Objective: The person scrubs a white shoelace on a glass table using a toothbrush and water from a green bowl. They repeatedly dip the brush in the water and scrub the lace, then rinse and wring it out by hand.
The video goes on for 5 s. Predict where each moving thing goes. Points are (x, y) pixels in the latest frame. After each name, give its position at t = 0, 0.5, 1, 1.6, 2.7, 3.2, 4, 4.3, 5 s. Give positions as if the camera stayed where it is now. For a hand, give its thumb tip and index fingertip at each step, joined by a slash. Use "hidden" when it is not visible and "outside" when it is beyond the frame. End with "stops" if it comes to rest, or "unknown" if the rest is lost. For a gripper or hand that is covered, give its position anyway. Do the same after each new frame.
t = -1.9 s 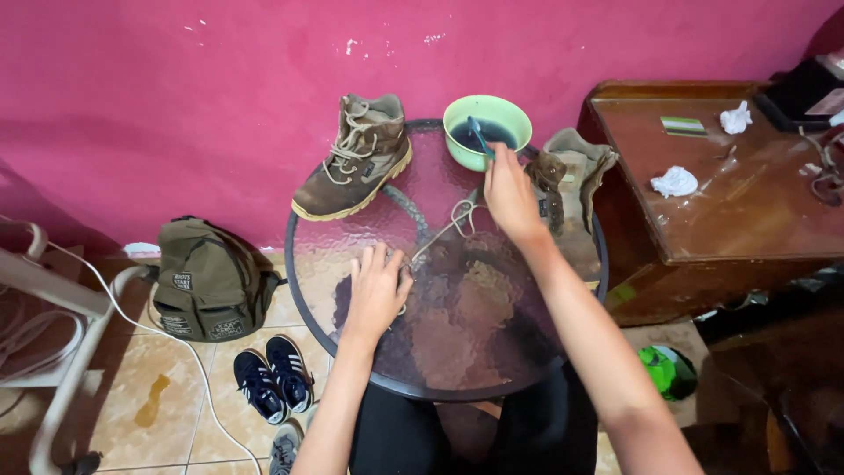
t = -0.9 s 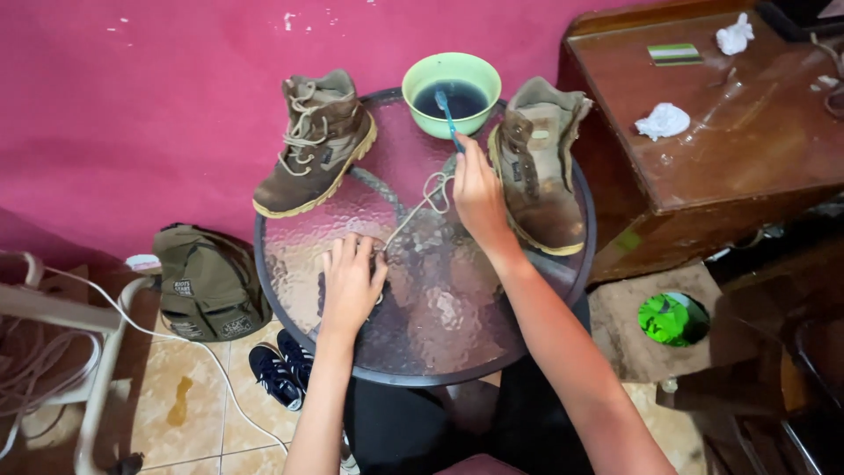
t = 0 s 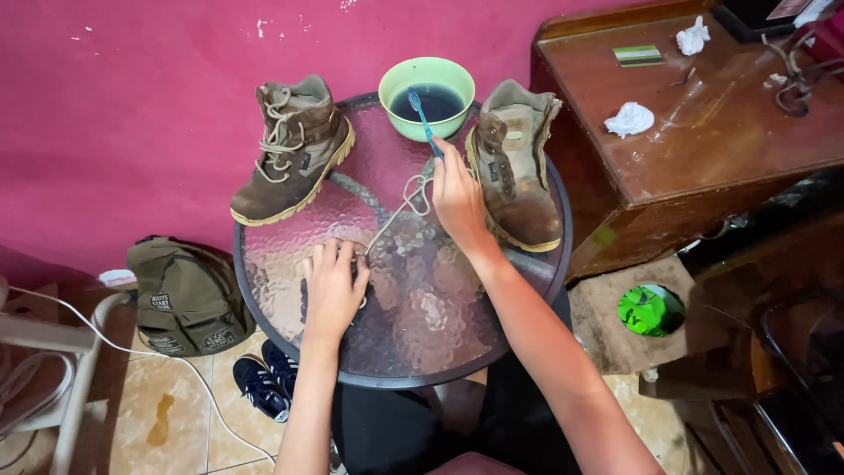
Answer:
blue toothbrush: (426, 125) (425, 137) (418, 144) (399, 257) (426, 225) (418, 236) (405, 247) (407, 243) (417, 235)
right hand: (437, 156)/(426, 136) (436, 161)/(426, 146) (425, 164)/(423, 144) (416, 270)/(408, 260) (441, 242)/(435, 234) (437, 254)/(429, 242) (431, 264)/(420, 258) (434, 260)/(425, 254) (438, 253)/(430, 244)

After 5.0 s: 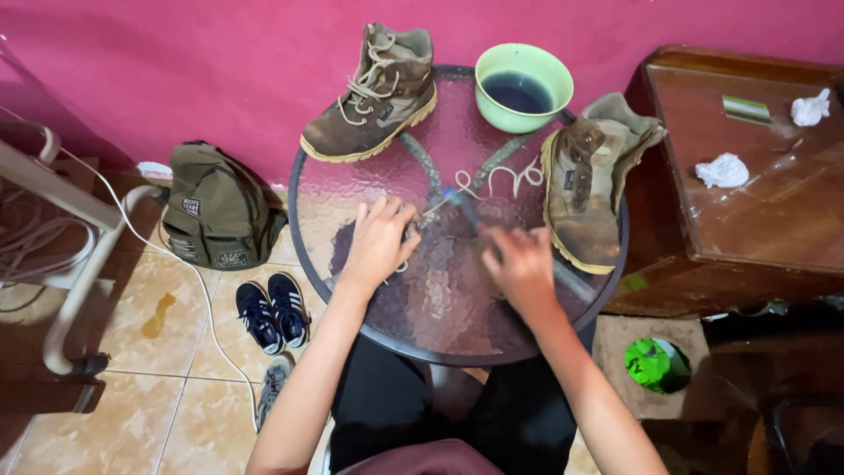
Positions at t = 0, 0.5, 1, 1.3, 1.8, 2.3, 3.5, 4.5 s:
blue toothbrush: (473, 220) (459, 236) (484, 216) (484, 214) (468, 222) (464, 234) stops
right hand: (488, 244)/(484, 233) (475, 257)/(471, 253) (497, 238)/(493, 230) (498, 236)/(496, 231) (485, 246)/(482, 232) (482, 255)/(477, 246) stops

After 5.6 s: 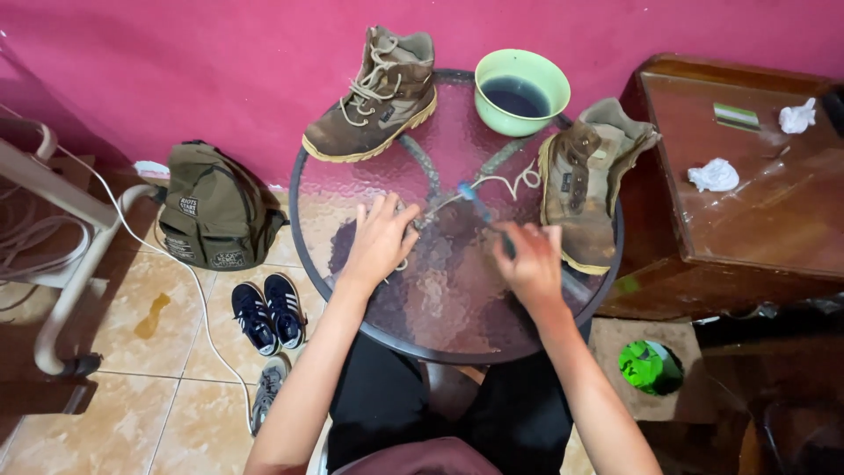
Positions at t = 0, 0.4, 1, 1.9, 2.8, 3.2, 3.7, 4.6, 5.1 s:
blue toothbrush: (487, 216) (465, 227) (464, 231) (463, 229) (463, 235) (469, 223) (474, 225) (471, 227) (497, 212)
right hand: (496, 238)/(494, 229) (480, 250)/(477, 237) (479, 252)/(476, 243) (481, 255)/(475, 245) (479, 254)/(478, 246) (482, 247)/(483, 234) (487, 249)/(486, 241) (487, 250)/(484, 242) (506, 234)/(503, 226)

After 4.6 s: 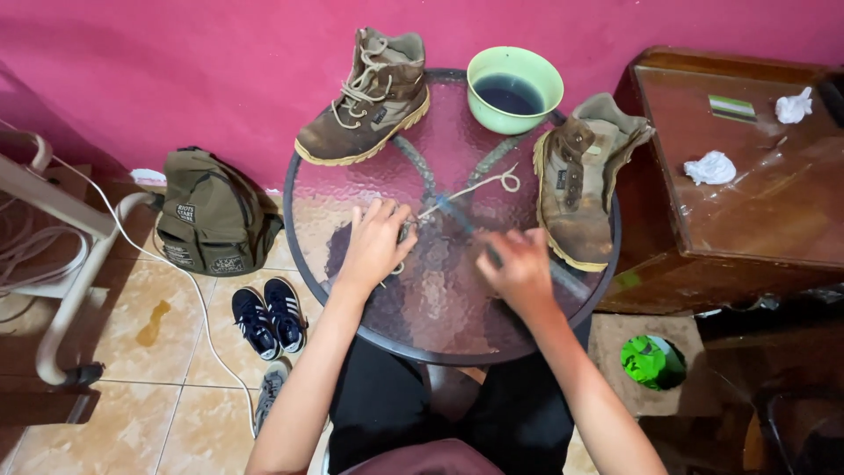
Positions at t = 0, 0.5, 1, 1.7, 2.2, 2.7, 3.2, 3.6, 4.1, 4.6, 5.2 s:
blue toothbrush: (467, 227) (492, 212) (454, 233) (473, 220) (462, 228) (490, 214) (460, 233) (477, 218) (479, 217) (497, 206) (480, 216)
white shoelace: (446, 199) (442, 203) (437, 206) (436, 203) (445, 201) (442, 208) (433, 213) (436, 211) (437, 209) (438, 209) (430, 212)
left hand: (412, 231)/(407, 225) (415, 227)/(402, 228) (410, 231)/(402, 224) (409, 229)/(409, 226) (413, 229)/(409, 227) (424, 235)/(406, 230) (418, 235)/(399, 233) (415, 233)/(425, 223) (412, 236)/(422, 226) (414, 234)/(409, 229) (412, 225)/(400, 225)
right hand: (483, 250)/(480, 242) (502, 233)/(499, 225) (473, 255)/(472, 247) (487, 242)/(485, 234) (478, 250)/(472, 240) (502, 232)/(501, 225) (475, 252)/(472, 246) (487, 241)/(489, 227) (493, 242)/(492, 232) (507, 231)/(506, 226) (494, 239)/(490, 231)

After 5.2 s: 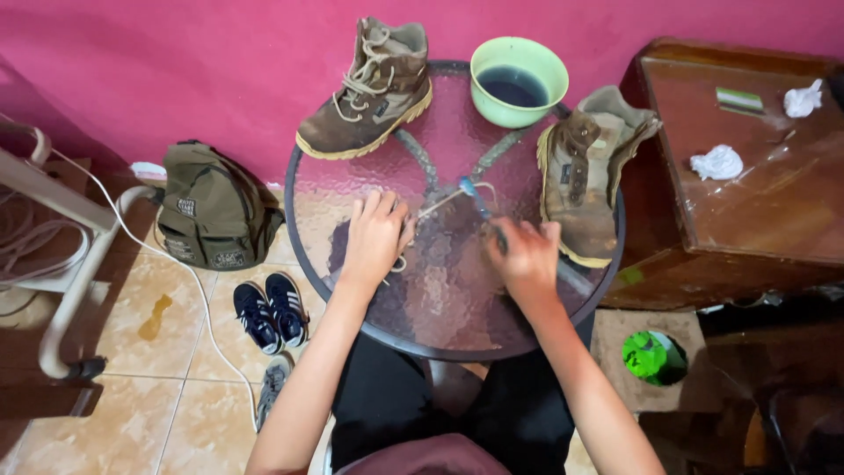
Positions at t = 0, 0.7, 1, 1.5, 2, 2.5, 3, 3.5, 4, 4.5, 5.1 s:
blue toothbrush: (483, 211) (491, 208) (491, 210) (476, 217) (487, 207) (493, 202) (480, 212) (483, 212) (494, 204) (498, 196) (512, 188)
white shoelace: (433, 207) (435, 203) (434, 202) (431, 204) (432, 204) (430, 205) (428, 210) (428, 211) (423, 210) (400, 236) (423, 215)
left hand: (414, 220)/(402, 219) (412, 227)/(415, 220) (409, 226)/(412, 217) (413, 224)/(411, 215) (412, 224)/(409, 217) (414, 224)/(405, 219) (413, 224)/(404, 218) (416, 224)/(408, 220) (408, 224)/(406, 212) (378, 249)/(385, 224) (400, 215)/(407, 203)
right hand: (497, 234)/(492, 226) (504, 230)/(501, 225) (505, 229)/(500, 225) (488, 241)/(487, 233) (498, 231)/(494, 221) (505, 224)/(506, 219) (490, 233)/(492, 219) (495, 234)/(494, 227) (502, 228)/(505, 216) (515, 224)/(517, 198) (521, 226)/(510, 215)

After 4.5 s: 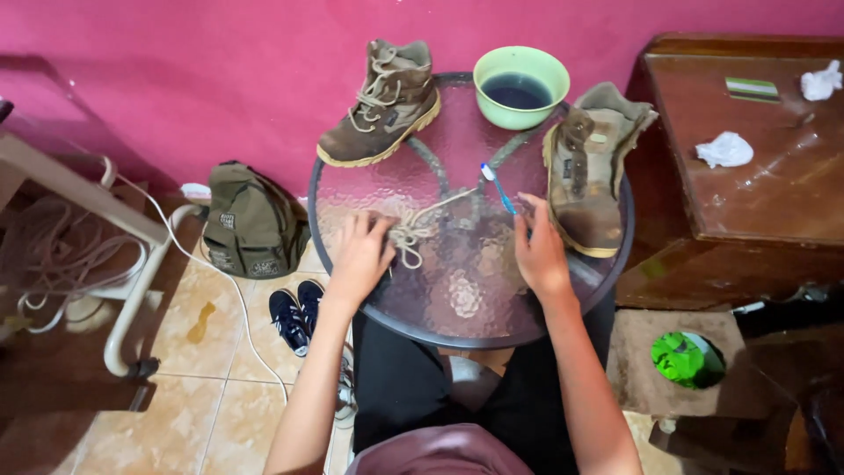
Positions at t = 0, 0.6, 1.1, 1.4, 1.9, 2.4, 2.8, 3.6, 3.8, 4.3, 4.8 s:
blue toothbrush: (501, 193) (516, 185) (509, 196) (483, 182) (485, 160) stops
white shoelace: (410, 234) (431, 213) (443, 217) (443, 226) (441, 211) (460, 178) (440, 161) (463, 193) (459, 191) (449, 191) (456, 185)
left hand: (391, 246)/(396, 223) (410, 214)/(416, 202) (434, 233)/(427, 214) (438, 242)/(433, 227) (435, 212)/(437, 202) (431, 166)/(442, 153) (354, 150)/(356, 140) (458, 193)/(454, 200) (468, 201)/(470, 185) (438, 181)/(453, 174) (449, 182)/(444, 176)
right hand: (518, 217)/(518, 193) (524, 220)/(514, 211) (513, 230)/(513, 201) (492, 198)/(492, 185) (448, 229)/(431, 191) (486, 190)/(480, 192) (531, 168)/(517, 178) (477, 189)/(469, 197) (473, 186)/(465, 194) (467, 202)/(458, 197) (474, 188)/(466, 190)

